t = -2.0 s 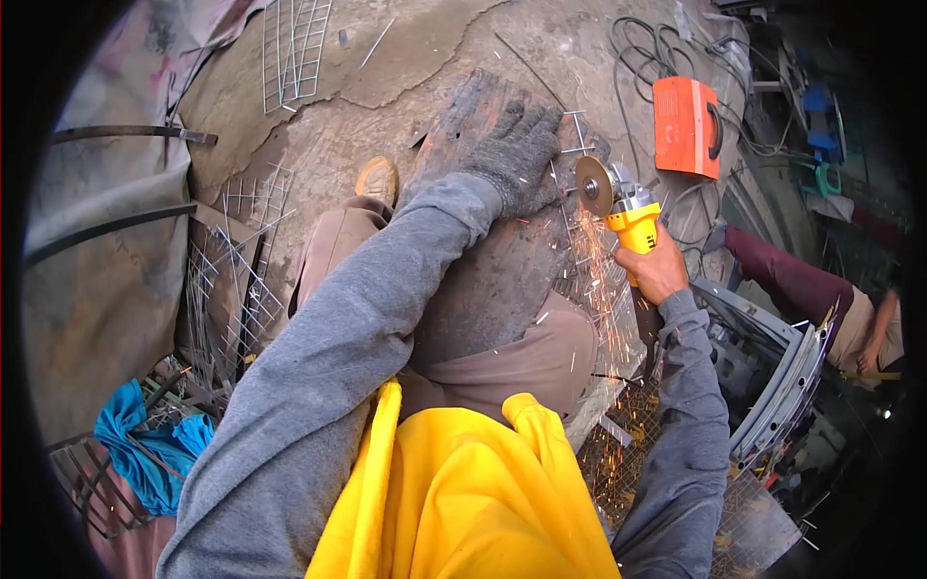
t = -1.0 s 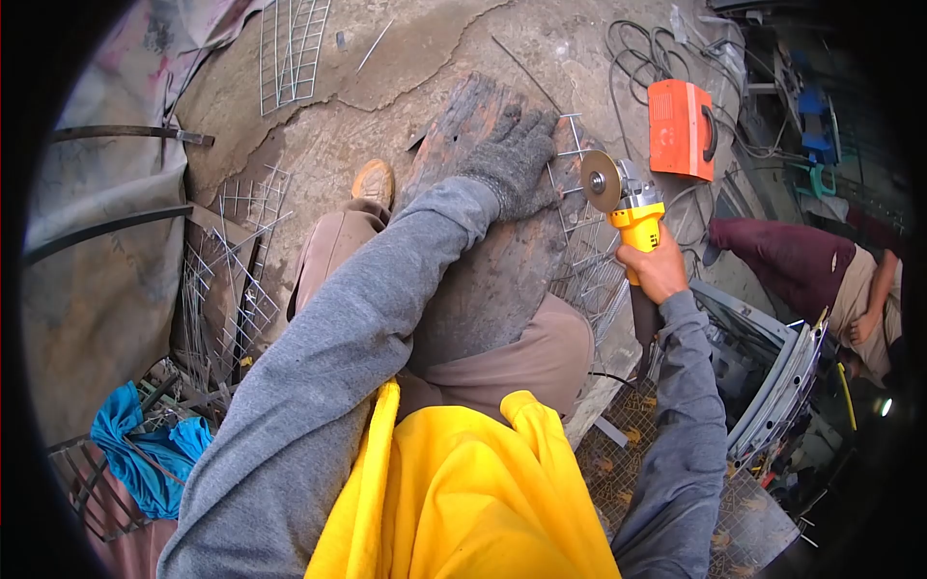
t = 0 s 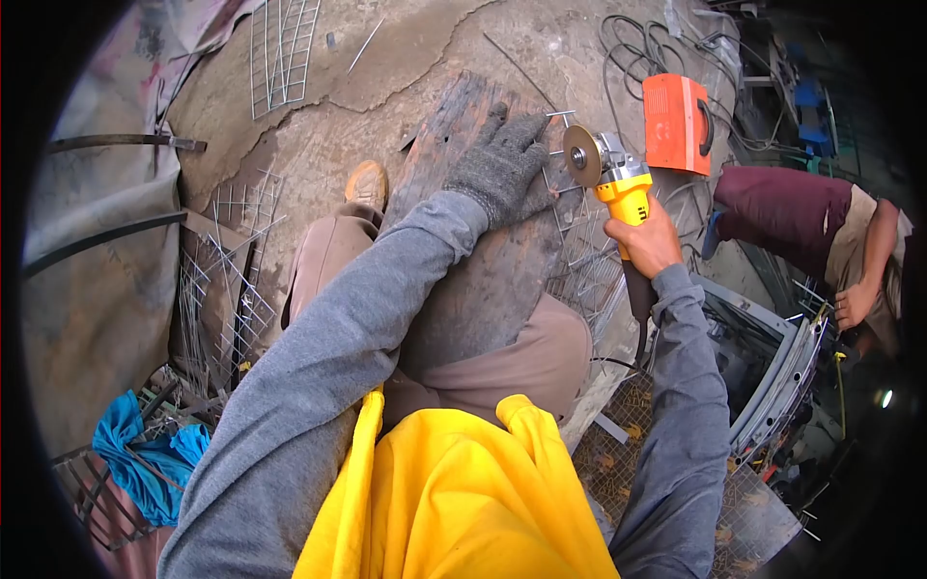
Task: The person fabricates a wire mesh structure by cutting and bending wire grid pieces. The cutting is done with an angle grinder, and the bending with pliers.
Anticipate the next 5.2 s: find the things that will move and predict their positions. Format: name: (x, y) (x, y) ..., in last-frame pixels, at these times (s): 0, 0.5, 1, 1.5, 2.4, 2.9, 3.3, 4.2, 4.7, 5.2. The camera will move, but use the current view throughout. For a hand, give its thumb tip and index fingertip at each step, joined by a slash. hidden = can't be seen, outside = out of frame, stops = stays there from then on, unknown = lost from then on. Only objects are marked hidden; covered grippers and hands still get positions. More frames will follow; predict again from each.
yellow angle grinder: (626, 200) (617, 191) (616, 189) (617, 187) (810, 474) (760, 562) (776, 570) (747, 576) outside (731, 483)
narrow wire mesh strip: (566, 210) (565, 210) (565, 209) (567, 209) (534, 208) (549, 229) stops
left hand: (554, 197)/(545, 149) (554, 195)/(541, 140) (551, 194)/(541, 139) (550, 194)/(542, 138) (527, 192)/(516, 137) (472, 195)/(451, 163) (578, 256)/(597, 231) (606, 468)/(606, 439) (606, 491)/(610, 454) (575, 491)/(579, 460)
right hand: (612, 224)/(631, 209) (607, 221)/(625, 206) (606, 218)/(624, 204) (605, 218)/(622, 201) (665, 352)/(679, 330) (666, 408)/(677, 393) (661, 413)/(670, 398) (691, 432)/(696, 412) (670, 435)/(672, 418) (623, 410)/(637, 394)

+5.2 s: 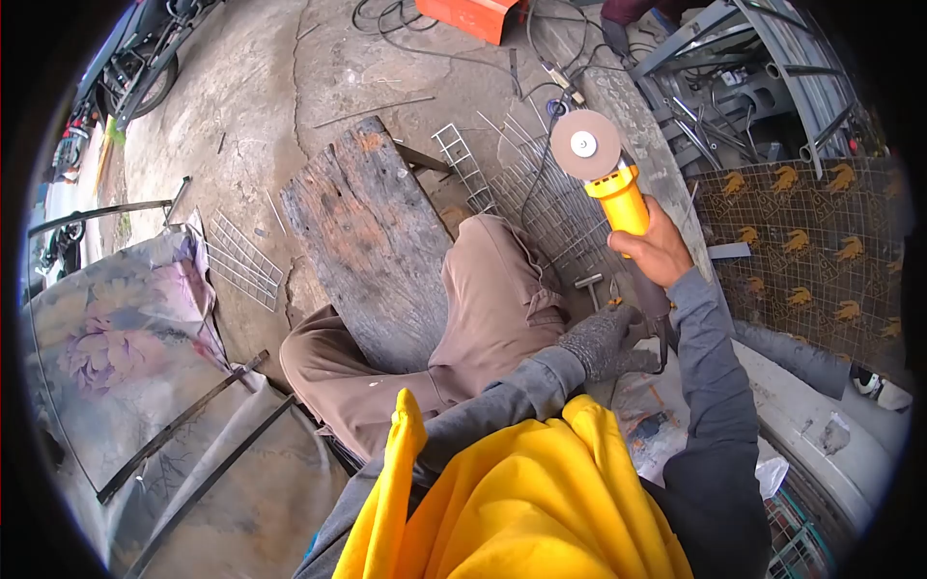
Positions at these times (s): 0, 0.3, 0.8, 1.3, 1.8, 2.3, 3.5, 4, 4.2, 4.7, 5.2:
yellow angle grinder: (618, 200) (623, 141) (584, 135) (508, 125) (487, 102) (494, 110) (483, 102) stops
yellow and black pliers: (614, 298) (614, 298) (614, 298) (614, 298) (614, 298) (614, 298) (624, 301) (543, 214) (501, 203) (475, 147) (480, 119)
left hand: (654, 359)/(642, 322) (628, 385)/(632, 351) (362, 158)/(353, 152) (372, 129)/(363, 140) (376, 137)/(367, 141) (383, 134)/(375, 139) (371, 137)/(366, 142) (371, 148)/(366, 154) (379, 130)/(366, 139) stops
right hand: (615, 237)/(624, 208) (638, 181)/(649, 130) (577, 154)/(584, 156) (507, 139)/(522, 132) (482, 114)/(493, 95) (508, 125)/(514, 115) (618, 313)/(625, 321) (539, 225)/(545, 229) (499, 217)/(500, 216) (475, 158)/(468, 151) (473, 135)/(479, 132)

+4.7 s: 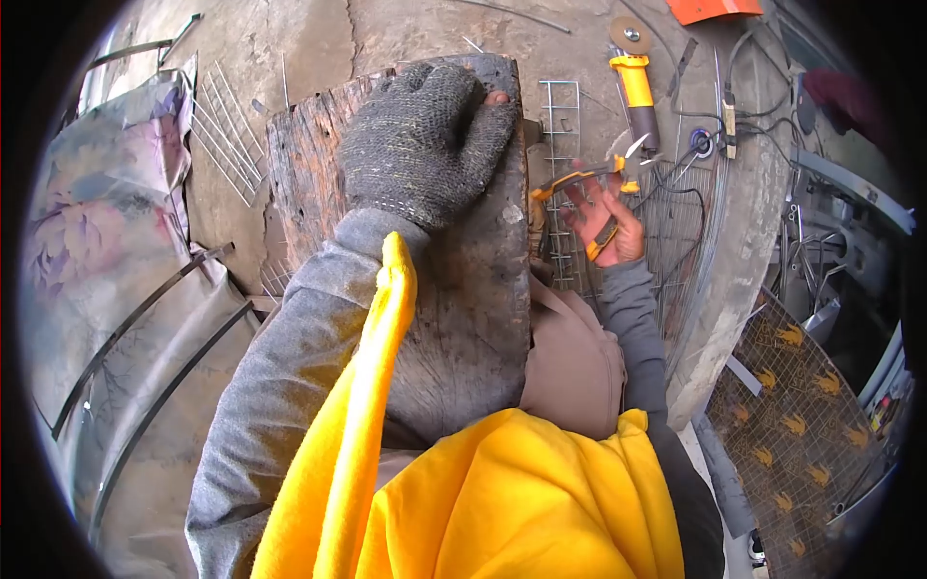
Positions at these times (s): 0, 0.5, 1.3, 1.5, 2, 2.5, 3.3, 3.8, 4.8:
narrow wire mesh strip: (562, 171) (562, 171) (562, 171) (562, 171) (562, 171) (599, 169) hidden hidden hidden
yellow and black pliers: (617, 174) (630, 117) (605, 160) (605, 161) (605, 159) (668, 174) hidden hidden outside
left hand: (503, 106)/(469, 98) (505, 101)/(469, 99) (501, 102)/(471, 98) (502, 102)/(470, 96) (501, 103)/(471, 92) (503, 100)/(473, 90) (258, 432)/(257, 378) unknown
right hand: (610, 194)/(601, 164) (613, 137)/(617, 130) (607, 167)/(612, 154) (609, 166)/(613, 155) (608, 167)/(614, 160) (683, 209)/(680, 161) unknown

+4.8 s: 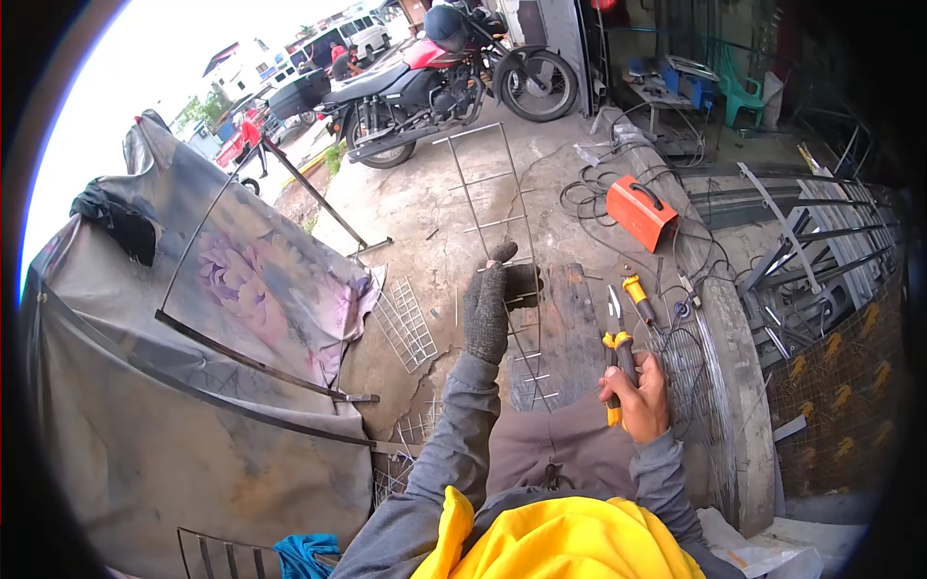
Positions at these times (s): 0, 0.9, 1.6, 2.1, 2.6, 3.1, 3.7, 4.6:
narrow wire mesh strip: (503, 258) (564, 275) (558, 307) (561, 314) (583, 300) (570, 282) (569, 276) (555, 279)
yellow and black pliers: (617, 337) (601, 318) (587, 349) (591, 356) (607, 342) (597, 328) (594, 311) (579, 310)
left hand: (493, 263)/(509, 247) (555, 299)/(564, 286) (551, 313)/(554, 302) (550, 319)/(553, 317) (563, 288)/(565, 288) (562, 276)/(555, 269) (585, 284)/(559, 265) (539, 259)/(533, 257)
right hand: (612, 370)/(618, 361) (595, 354)/(602, 347) (582, 383)/(597, 365) (583, 385)/(591, 365) (596, 368)/(608, 348) (588, 355)/(599, 332) (587, 337)/(592, 329) (568, 346)/(568, 340)

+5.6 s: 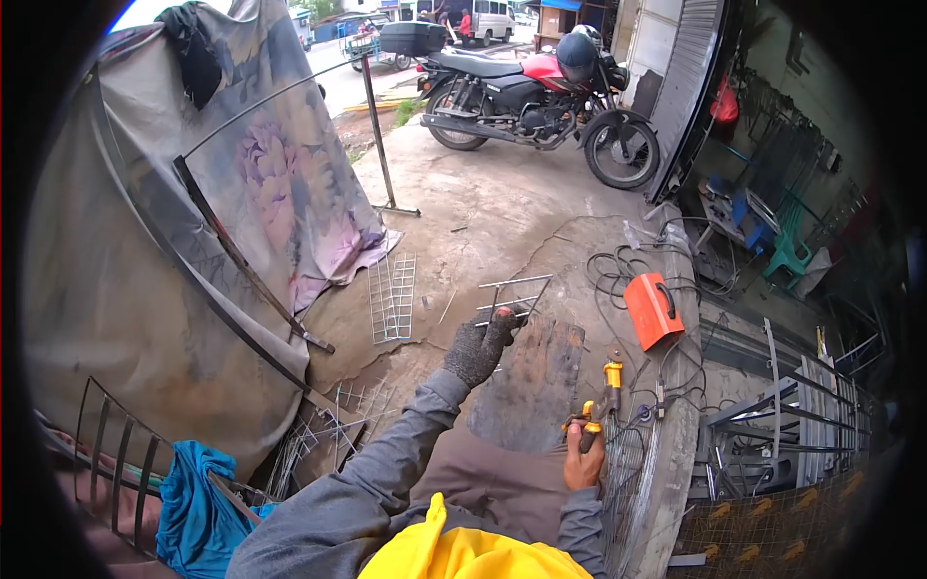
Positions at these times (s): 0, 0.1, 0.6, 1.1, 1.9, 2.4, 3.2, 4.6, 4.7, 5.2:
narrow wire mesh strip: (507, 311) (500, 310) (492, 311) (506, 312) (516, 309) (485, 299) (506, 318) (532, 338) (537, 344) (557, 382)
yellow and black pliers: (585, 421) (589, 414) (586, 409) (595, 411) (553, 428) (543, 425) (552, 413) (568, 437) (567, 436) (558, 457)
left hand: (506, 310)/(518, 314) (502, 310)/(513, 319) (497, 308)/(510, 316) (506, 312)/(516, 318) (525, 322)/(519, 309) (499, 327)/(501, 305) (525, 340)/(519, 334) (556, 368)/(539, 321) (561, 371)/(538, 327) (563, 400)/(545, 356)
right hand: (575, 427)/(576, 423) (567, 420)/(570, 413) (572, 410)/(568, 412) (579, 411)/(572, 420) (538, 436)/(553, 423) (533, 442)/(551, 411) (539, 421)/(552, 403) (553, 456)/(559, 433) (550, 454)/(552, 433) (543, 479)/(548, 452)

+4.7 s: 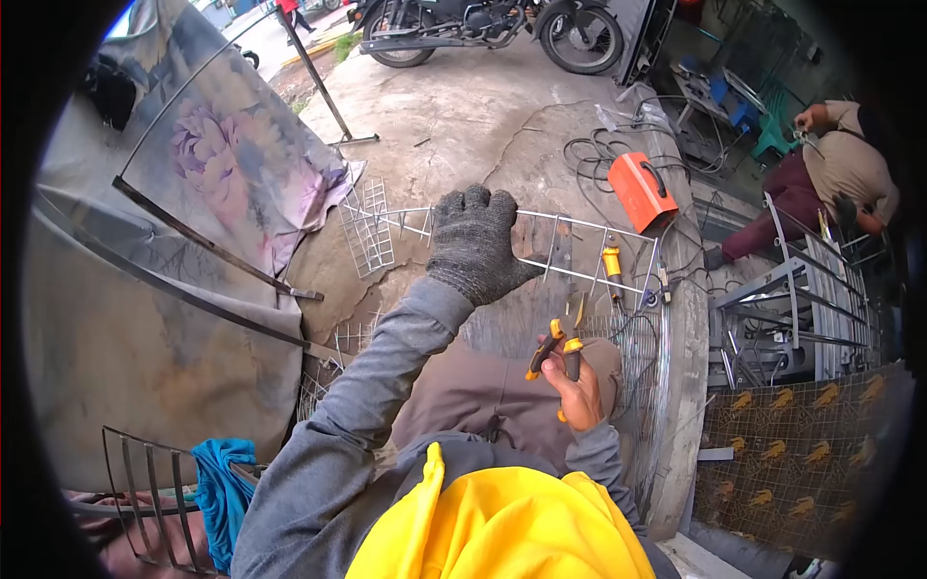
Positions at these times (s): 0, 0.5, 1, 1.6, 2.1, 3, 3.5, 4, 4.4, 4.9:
narrow wire mesh strip: (507, 236) (538, 277) (548, 300) (548, 320) (556, 340) (545, 347) (545, 345) (546, 347) (568, 350) (566, 354)
yellow and black pliers: (565, 337) (558, 365) (575, 370) (567, 380) (570, 389) (567, 395) (568, 397) (568, 397) (582, 399) (580, 407)
left hand: (542, 263)/(504, 216) (550, 297)/(519, 248) (554, 324)/(544, 273) (540, 355)/(549, 293) (538, 391)/(574, 304) (540, 383)/(570, 323) (529, 392)/(567, 327) (535, 392)/(565, 331) (556, 377)/(584, 335) (556, 378)/(588, 339)
right hand: (549, 361)/(549, 336) (544, 393)/(546, 360) (562, 390)/(574, 342) (552, 398)/(554, 380) (555, 408)/(552, 393) (551, 424)/(542, 394) (553, 427)/(545, 394) (554, 417)/(547, 403) (565, 415)/(559, 413) (565, 422)/(560, 419)

